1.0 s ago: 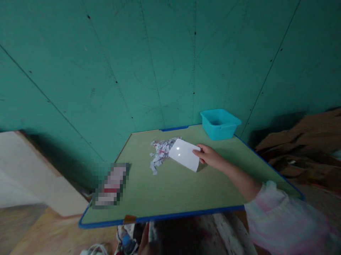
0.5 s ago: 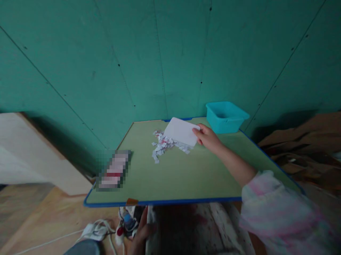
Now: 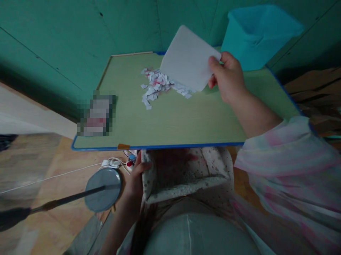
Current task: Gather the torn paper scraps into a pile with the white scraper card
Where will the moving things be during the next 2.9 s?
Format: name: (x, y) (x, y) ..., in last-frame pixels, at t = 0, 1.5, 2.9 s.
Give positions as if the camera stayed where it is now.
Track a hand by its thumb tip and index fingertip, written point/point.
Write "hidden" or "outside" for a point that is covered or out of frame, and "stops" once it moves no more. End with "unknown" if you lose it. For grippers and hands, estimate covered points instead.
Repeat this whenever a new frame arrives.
white scraper card: (189, 59) (185, 79) (177, 82)
pile of torn paper scraps: (159, 83) (160, 78) (165, 76)
white speckled fabric bin: (184, 172) hidden (189, 165)
right hand: (208, 57)/(212, 65) (200, 72)/(202, 78) (192, 77)/(192, 79)

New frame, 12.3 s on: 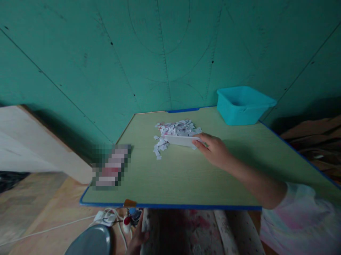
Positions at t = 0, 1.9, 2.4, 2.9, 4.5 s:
white scraper card: (182, 141) (191, 138) (184, 140) (184, 140) (187, 145)
pile of torn paper scraps: (175, 132) (167, 133) (173, 130) (172, 130) (169, 130)
right hand: (195, 141)/(192, 141) (200, 135)/(205, 141) (194, 139)/(192, 140) (194, 139)/(194, 142) (194, 139)/(195, 141)

